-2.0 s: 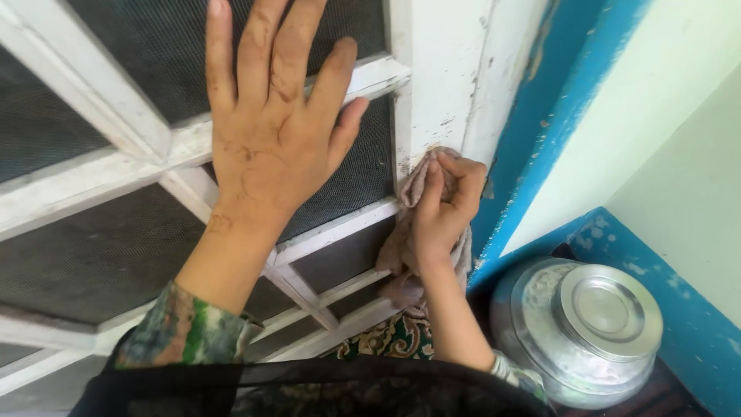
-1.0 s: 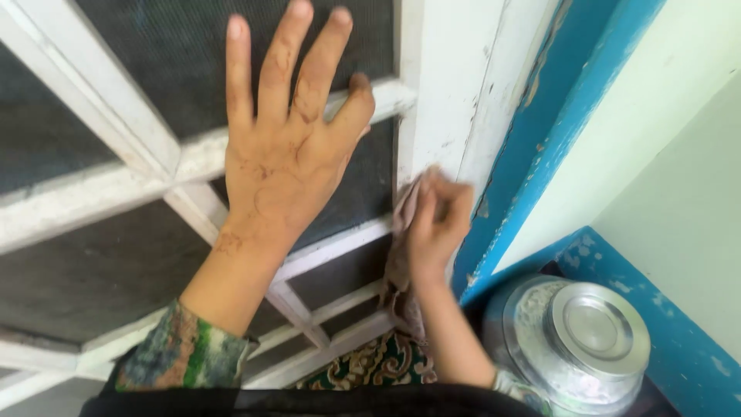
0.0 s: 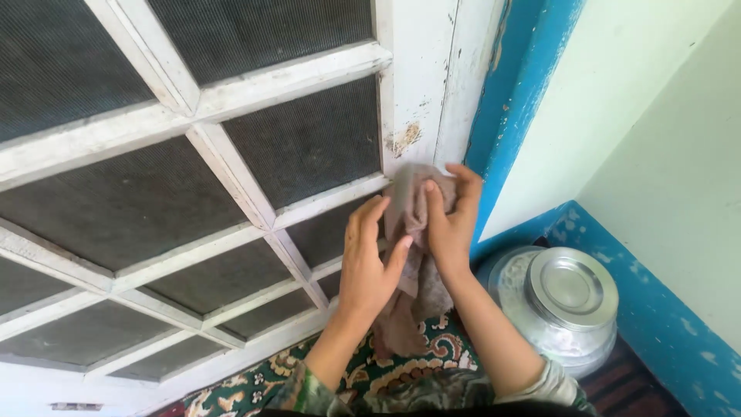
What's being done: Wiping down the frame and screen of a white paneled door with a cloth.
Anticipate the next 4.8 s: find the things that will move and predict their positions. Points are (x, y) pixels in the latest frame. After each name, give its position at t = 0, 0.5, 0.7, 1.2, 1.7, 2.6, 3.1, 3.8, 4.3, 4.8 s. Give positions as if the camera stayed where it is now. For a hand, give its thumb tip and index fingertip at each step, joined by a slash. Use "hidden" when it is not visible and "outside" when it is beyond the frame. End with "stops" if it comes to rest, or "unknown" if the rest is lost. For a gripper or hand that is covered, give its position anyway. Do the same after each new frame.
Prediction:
pinkish-brown cleaning cloth: (412, 249) (453, 232) (404, 234) (447, 230) (449, 229) (495, 85) (458, 217) (422, 211) (362, 297) (190, 255)
left hand: (410, 236)/(387, 197) (325, 95)/(317, 54) (310, 87)/(317, 57) (324, 77)/(316, 56) (301, 48)/(296, 26) (295, 46)/outside (319, 77)/outside (254, 86)/outside (281, 224)/(299, 242) (124, 114)/(85, 20)
right hand: (431, 184)/(446, 171) (447, 147)/(453, 154) (433, 154)/(440, 162) (434, 177)/(468, 155) (423, 170)/(461, 138) outside (422, 160)/(463, 130) (382, 124)/(405, 68) (464, 116)/(447, 141) (305, 135)/(302, 100)

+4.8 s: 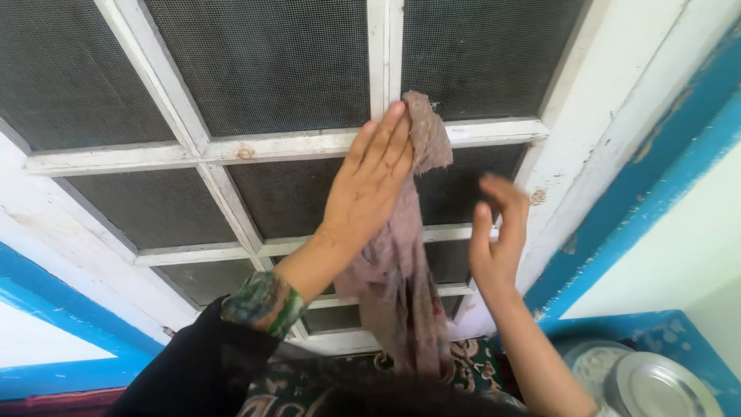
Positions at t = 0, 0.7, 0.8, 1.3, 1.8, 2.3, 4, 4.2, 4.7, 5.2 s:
pinkish-brown cleaning cloth: (399, 243) (421, 201) (421, 190) (415, 163) (359, 186) (364, 191) (401, 226) (417, 198) (420, 205) (426, 212)
left hand: (396, 164)/(406, 122) (377, 154)/(376, 123) (381, 152)/(377, 124) (373, 157)/(361, 127) (345, 209)/(326, 172) (366, 232)/(342, 202) (451, 182)/(444, 172) (472, 171)/(454, 153) (481, 172)/(465, 158) (471, 176)/(458, 161)
right hand: (480, 203)/(484, 185) (503, 178)/(511, 166) (458, 147)/(478, 123) (446, 160)/(457, 129) (382, 172)/(369, 139) (391, 177)/(376, 147) (572, 72)/(556, 52) (550, 68)/(540, 42) (558, 69)/(544, 42) (551, 70)/(538, 46)

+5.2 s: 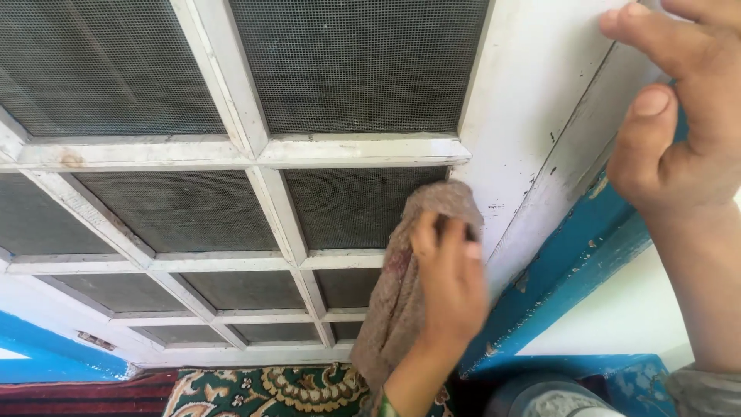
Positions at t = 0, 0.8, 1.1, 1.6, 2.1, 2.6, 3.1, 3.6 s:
pinkish-brown cleaning cloth: (401, 284) (410, 278) (403, 261) (447, 246) (408, 151) (439, 148) (325, 146) outside
left hand: (475, 239)/(458, 210) (474, 205)/(456, 190) (461, 197)/(441, 184) (435, 165)/(424, 170) (528, 104)/(488, 50) (568, 115)/(541, 53) (388, 19)/outside outside
right hand: (647, 82)/(623, 31) (637, 75)/(613, 37) (659, 81)/(625, 41) (660, 74)/(639, 22) (696, 55)/outside outside outside outside

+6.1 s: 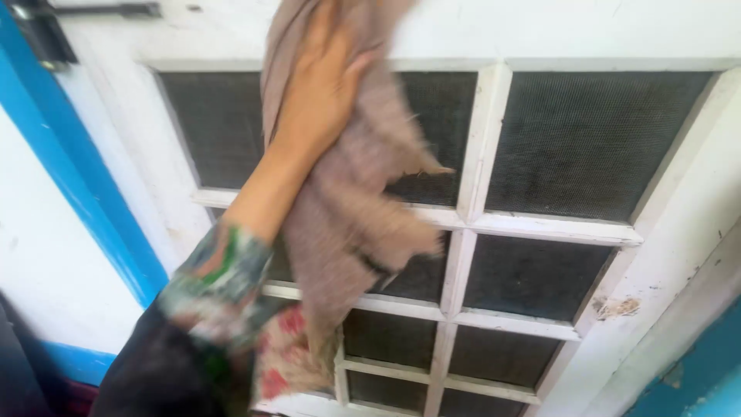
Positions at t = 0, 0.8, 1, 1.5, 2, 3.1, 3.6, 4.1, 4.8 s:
pinkish-brown cleaning cloth: (342, 203) (303, 197) (368, 139) (334, 135) (305, 145) (355, 157) (345, 159) (363, 164) (359, 183)
left hand: (381, 55)/(376, 10) (203, 117)/(167, 82) (278, 74)/(278, 54) (283, 55)/(284, 55) (265, 88)/(255, 64) (339, 112)/(324, 85) (325, 103)/(308, 80) (324, 110)/(311, 88) (296, 114)/(282, 85)

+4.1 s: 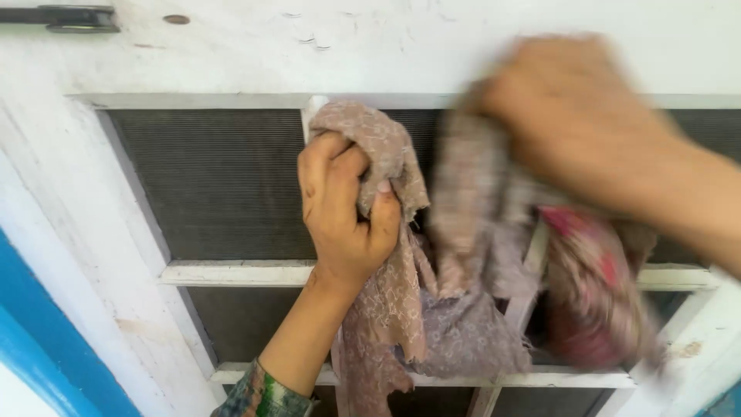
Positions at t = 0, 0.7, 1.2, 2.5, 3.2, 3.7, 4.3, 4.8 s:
pinkish-brown cleaning cloth: (452, 255) (442, 279) (382, 312) (265, 290) (251, 301) (278, 392) (436, 333) (608, 325)
left hand: (384, 182)/(364, 152) (346, 191)/(322, 151) (294, 224)/(255, 197) (188, 249)/(154, 233) (213, 294)/(208, 263) (265, 410)/(249, 382) (419, 316)/(383, 329) (594, 238)/(548, 237)
right hand: (505, 112)/(486, 102) (524, 156)/(495, 132) (436, 200)/(416, 189) (146, 219)/(98, 187) (408, 229)/(405, 186) (457, 303)/(452, 272) (505, 339)/(458, 273) (632, 266)/(616, 247)

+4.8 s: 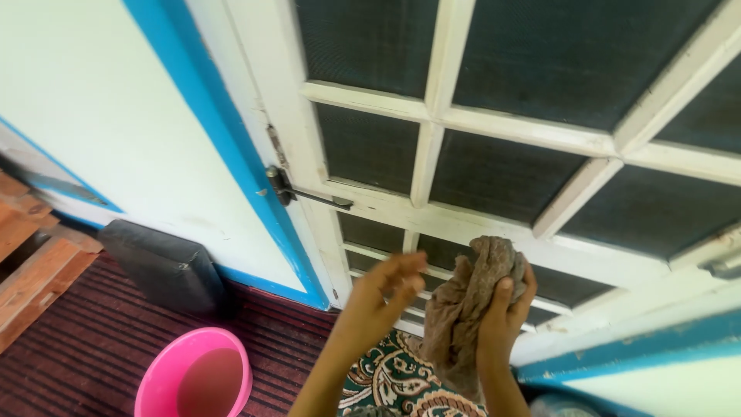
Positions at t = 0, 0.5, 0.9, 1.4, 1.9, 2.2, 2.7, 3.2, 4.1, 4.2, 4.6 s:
pinkish-brown cleaning cloth: (469, 303) (524, 189) (423, 187) (400, 183) (399, 265) (393, 250) (437, 285) (396, 255) (387, 283) (384, 270) (369, 229)
black door closer arm: (322, 198) (322, 198) (322, 198) (322, 198) (322, 198) (322, 198) (322, 198) (322, 198) (381, 224) stops
left hand: (426, 284)/(428, 262) (370, 140)/(374, 120) (330, 112)/(337, 100) (324, 102)/(332, 94) (322, 125)/(316, 97) (343, 144)/(336, 115) (347, 147)/(345, 120) (351, 147)/(348, 117) (355, 199)/(358, 202) (355, 201)/(358, 204) (360, 207)/(363, 207)
right hand: (503, 281)/(517, 261) (546, 148)/(579, 135) (467, 169)/(489, 114) (449, 128)/(460, 85) (443, 236)/(466, 234) (381, 215)/(401, 202) (423, 252)/(443, 250) (407, 240)/(423, 239) (414, 267)/(427, 270) (410, 252)/(423, 253) (381, 223)/(380, 200)

